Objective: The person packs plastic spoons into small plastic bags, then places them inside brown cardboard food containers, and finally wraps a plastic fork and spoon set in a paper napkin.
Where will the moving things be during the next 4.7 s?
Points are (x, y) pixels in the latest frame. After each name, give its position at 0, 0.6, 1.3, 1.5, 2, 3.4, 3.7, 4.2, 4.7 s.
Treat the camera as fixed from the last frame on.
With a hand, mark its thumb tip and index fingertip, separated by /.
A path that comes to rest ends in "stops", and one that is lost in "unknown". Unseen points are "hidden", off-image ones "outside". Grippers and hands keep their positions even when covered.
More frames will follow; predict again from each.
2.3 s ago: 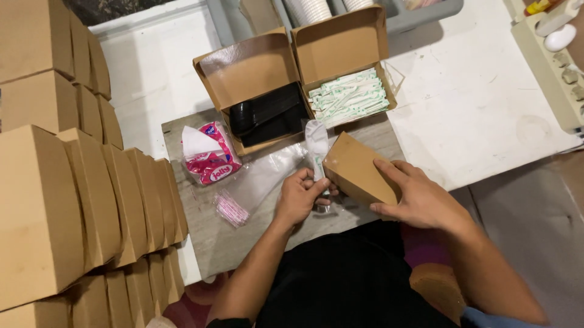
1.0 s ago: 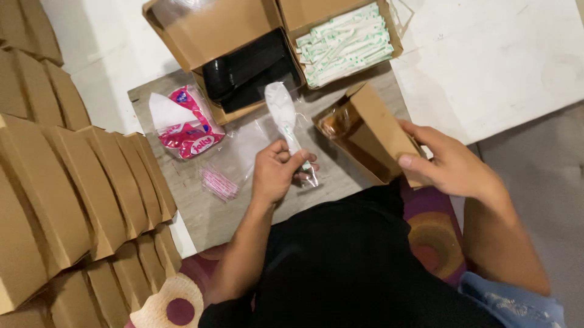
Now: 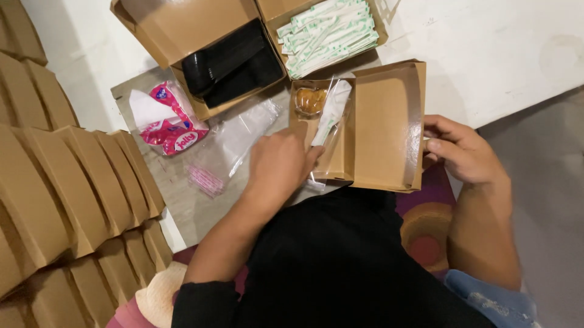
brown cardboard food container: (358, 128) (357, 128) (356, 128) (344, 126) (322, 125) (347, 129) (347, 128) (337, 130) (337, 128)
bagged napkin-wrapped cutlery set: (328, 120) (325, 124) (326, 118) (329, 106) hidden hidden hidden hidden hidden
left hand: (320, 150)/(299, 138) (310, 177)/(299, 176) (314, 149)/(310, 135) (328, 147)/(330, 125) (265, 123)/(272, 114) (317, 110)/(312, 97) (315, 113)/(312, 98) (296, 120)/(295, 89) (343, 186)/(324, 180)
right hand: (428, 141)/(411, 124) (434, 139)/(434, 100) (402, 159)/(409, 105) (381, 161)/(390, 104) (311, 175)/(311, 124) (338, 190)/(341, 129) (337, 190)/(339, 131) (331, 188)/(327, 135) (326, 186)/(325, 132)

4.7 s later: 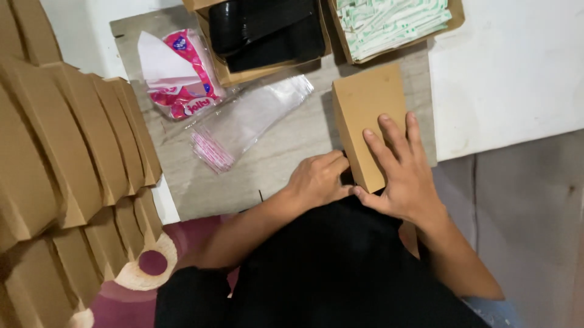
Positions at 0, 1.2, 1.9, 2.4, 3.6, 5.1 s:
brown cardboard food container: (370, 126) (348, 110) (327, 98) (59, 223) outside outside
pink tissue pack: (180, 75) (180, 75) (180, 75) (180, 75) (180, 75) (198, 38)
cardboard box of black sporks: (265, 32) (265, 32) (265, 32) (265, 32) (265, 32) outside
cardboard box of wrapped toothpicks: (392, 23) (392, 23) (392, 23) hidden hidden outside
left hand: (361, 186)/(341, 176) (309, 158)/(267, 130) (263, 311)/(234, 284) outside (174, 280)/(175, 274) (217, 69)/(176, 30)
right hand: (351, 186)/(365, 130) (386, 170)/(370, 132) (384, 45)/(377, 30) outside (91, 138)/outside (444, 25)/outside

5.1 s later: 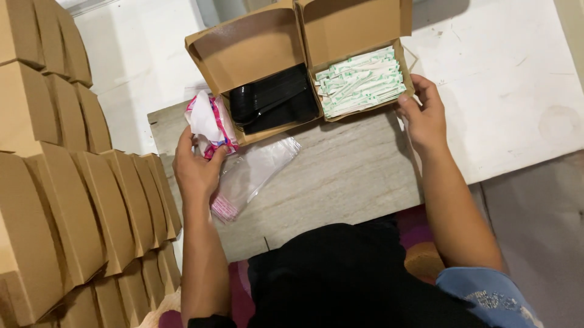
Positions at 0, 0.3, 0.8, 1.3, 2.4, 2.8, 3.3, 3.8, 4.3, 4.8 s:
pink tissue pack: (212, 126) (226, 117) (277, 96) (356, 66) (407, 39) (413, 40) (310, 83) stops
cardboard box of black sporks: (262, 82) (279, 76) (334, 67) (415, 73) (451, 78) (449, 67) stops
cardboard box of wrapped toothpicks: (358, 66) (374, 64) (432, 79) (497, 127) (483, 168) (485, 163) (484, 161) (496, 167) (472, 151) (472, 144)
left hand: (226, 147)/(195, 123) (237, 144)/(215, 120) (283, 126)/(273, 97) (351, 92)/(361, 74) (387, 45)/(397, 40) (402, 47)/(408, 40) (280, 92)/(292, 69) (287, 173)/(270, 136) (271, 186)/(247, 160) (278, 184)/(258, 157)
right hand: (402, 96)/(412, 77) (419, 97)/(426, 82) (465, 126)/(477, 112) (507, 180)/(527, 173) (466, 206)/(505, 198) (465, 201)/(504, 194) (490, 199)/(513, 188) (434, 146)/(440, 132) (416, 122)/(412, 121) (419, 125)/(408, 117)

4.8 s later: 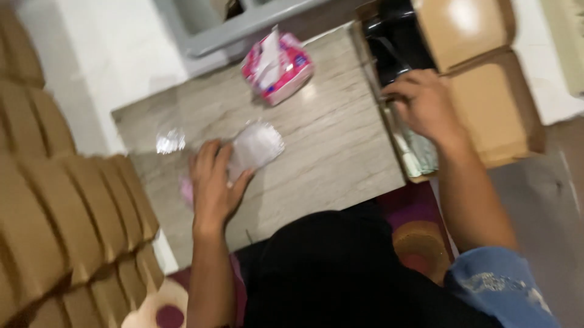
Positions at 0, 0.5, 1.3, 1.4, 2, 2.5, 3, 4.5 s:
stack of clear plastic bags: (237, 162) (243, 153) (303, 117) (305, 115) (307, 106) (296, 110) (302, 112) (297, 116)
left hand: (255, 173)/(231, 147) (264, 164)/(248, 139) (334, 127)/(335, 110) (336, 128)/(336, 110) (310, 133)/(308, 121) (301, 133)/(301, 128) (219, 115)/(193, 98) (254, 97)/(253, 96)
right hand: (397, 102)/(386, 94) (315, 158)/(306, 143) (347, 150)/(351, 138) (347, 148)/(350, 136) (350, 145)/(352, 133) (317, 151)/(333, 109) (351, 100)/(355, 95) (330, 110)/(353, 77)

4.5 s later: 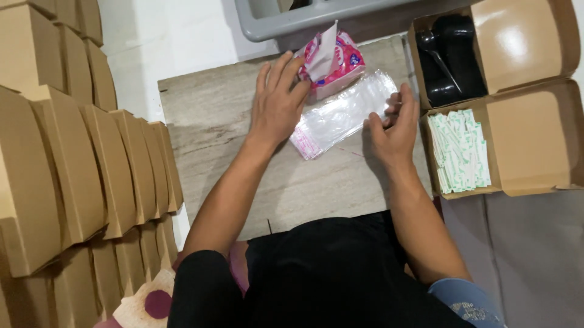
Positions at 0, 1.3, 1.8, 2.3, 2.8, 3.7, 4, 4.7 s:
pink tissue pack: (330, 62) (330, 62) (325, 65) (377, 52) (357, 82) stops
stack of clear plastic bags: (343, 115) (349, 113) (344, 117) (347, 122) (343, 128) stops
left hand: (304, 90)/(304, 89) (333, 105)/(321, 92) (309, 60)/(307, 63) (350, 51)/(342, 52) (342, 94)/(325, 47) (297, 105)/(293, 91) (307, 117)/(303, 104) (331, 125)/(330, 139)
right hand: (373, 115)/(403, 86) (378, 113)/(394, 95) (370, 121)/(381, 97) (377, 108)/(390, 91) (404, 122)/(423, 88) (436, 67)/(446, 67) (433, 83)/(439, 86) (373, 100)/(394, 72)

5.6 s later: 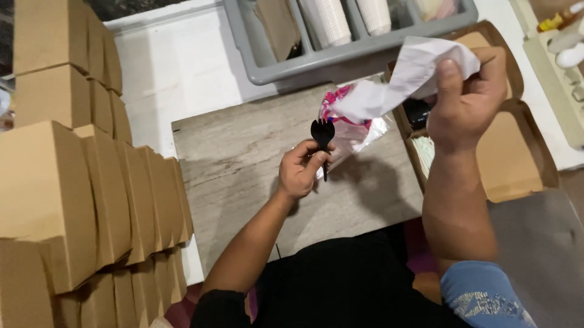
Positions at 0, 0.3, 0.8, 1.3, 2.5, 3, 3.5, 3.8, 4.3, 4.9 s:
black plastic spork: (323, 146) (337, 163) (354, 187) (358, 184) (355, 183) (361, 183) (371, 170) (369, 163) (366, 167) (371, 166)
white paper napkin: (411, 75) (395, 114) (379, 164) (383, 156) (368, 160) (379, 169) (385, 154) stops
left hand: (323, 154)/(327, 152) (337, 170)/(346, 160) (354, 194)/(356, 192) (357, 189)/(355, 189) (355, 187)/(356, 179) (359, 186)/(360, 169) (358, 187)/(353, 158) (355, 185)/(353, 169) (353, 174)/(352, 172) (356, 185)/(354, 172)
right hand: (443, 66)/(449, 72) (419, 104)/(424, 112) (405, 138)/(403, 141) (412, 134)/(404, 126) (384, 161)/(368, 158) (371, 166)/(375, 153) (379, 158)/(394, 139) (381, 152)/(395, 135) (380, 150)/(399, 131) (381, 147)/(404, 124)

